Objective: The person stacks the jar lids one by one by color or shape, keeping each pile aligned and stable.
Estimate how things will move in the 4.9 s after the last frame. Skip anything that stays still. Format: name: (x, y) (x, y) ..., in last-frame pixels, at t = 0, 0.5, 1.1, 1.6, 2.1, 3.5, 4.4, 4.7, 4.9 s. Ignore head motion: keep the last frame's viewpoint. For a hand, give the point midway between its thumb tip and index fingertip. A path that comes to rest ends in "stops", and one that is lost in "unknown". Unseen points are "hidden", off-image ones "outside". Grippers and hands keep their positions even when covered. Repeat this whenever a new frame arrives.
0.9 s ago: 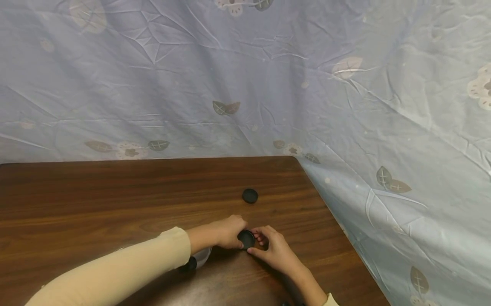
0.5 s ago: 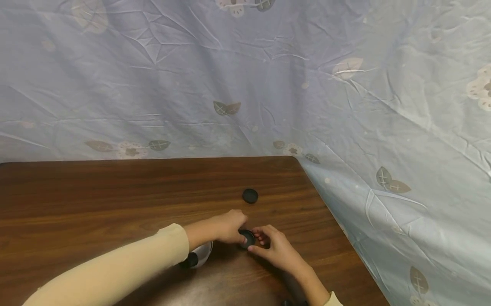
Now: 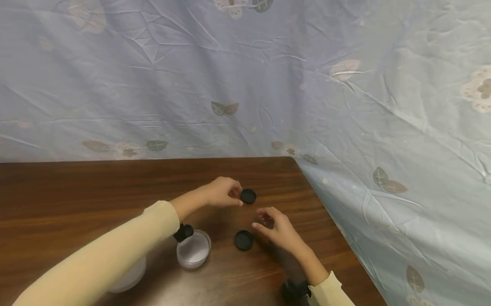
small black jar lid: (248, 196) (248, 196) (248, 196) (249, 196) (249, 196) (250, 227) (251, 237) stops
left hand: (241, 198) (235, 188) (241, 196) (246, 196) (246, 196) (249, 229) (249, 240) stops
right hand: (254, 218) (254, 204) (252, 199) (250, 198) (250, 198) (251, 230) (251, 240) stops

